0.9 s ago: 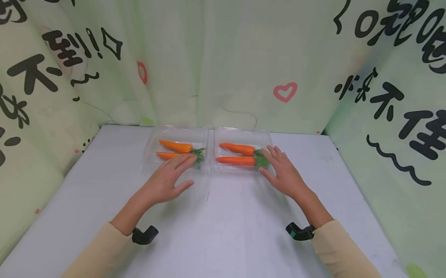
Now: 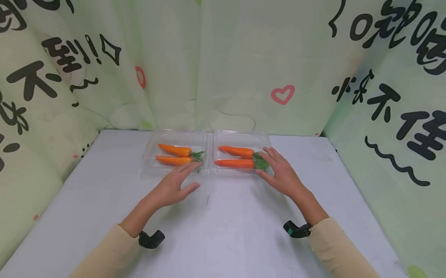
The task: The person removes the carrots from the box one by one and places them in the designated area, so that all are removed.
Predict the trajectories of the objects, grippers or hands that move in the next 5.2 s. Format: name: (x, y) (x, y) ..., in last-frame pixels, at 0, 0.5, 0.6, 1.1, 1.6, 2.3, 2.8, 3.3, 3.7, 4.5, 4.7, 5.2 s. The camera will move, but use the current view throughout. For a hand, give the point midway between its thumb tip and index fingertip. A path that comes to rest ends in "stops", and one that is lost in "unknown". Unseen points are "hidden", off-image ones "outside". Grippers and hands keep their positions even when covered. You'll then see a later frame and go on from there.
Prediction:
left hand: (207, 174) (210, 174) (210, 174) (211, 174) (211, 174) (212, 175) (212, 177) (213, 177) (215, 178) (217, 179) stops

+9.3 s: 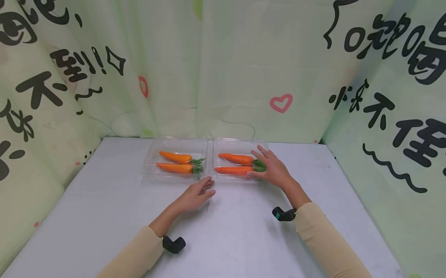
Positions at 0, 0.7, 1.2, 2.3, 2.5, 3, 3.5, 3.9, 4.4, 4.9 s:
left hand: (220, 183) (218, 180) (219, 179) (218, 176) (216, 175) (217, 175) (210, 175) (201, 166) (194, 162) (193, 168)

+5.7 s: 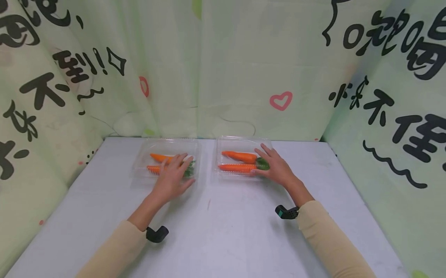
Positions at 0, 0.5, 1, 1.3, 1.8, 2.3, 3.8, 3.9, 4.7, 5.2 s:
left hand: (200, 168) (220, 166) (226, 168) (227, 170) (227, 173) (226, 170) (224, 166) stops

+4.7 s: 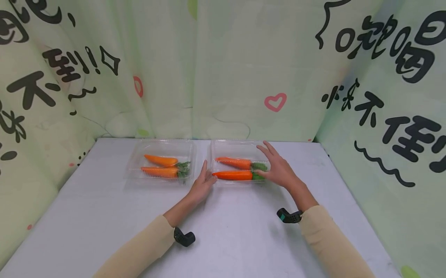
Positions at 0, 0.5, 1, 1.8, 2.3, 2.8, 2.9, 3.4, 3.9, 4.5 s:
right hand: (261, 158) (273, 148) (273, 149) (258, 160) (249, 168) (248, 172) stops

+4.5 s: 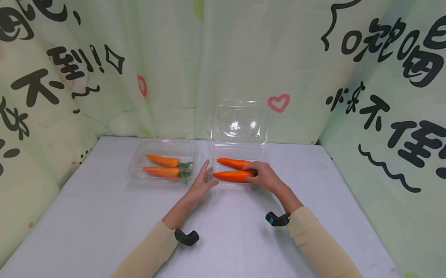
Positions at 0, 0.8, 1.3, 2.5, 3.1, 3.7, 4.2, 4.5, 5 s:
orange carrot with green leaves: (238, 176) (240, 171) (243, 168) (255, 168) (257, 168) (259, 169) (262, 168) (264, 169) (267, 169)
right hand: (249, 173) (251, 169) (254, 167) (267, 167) (269, 166) (272, 167) (274, 167) (277, 167) (280, 168)

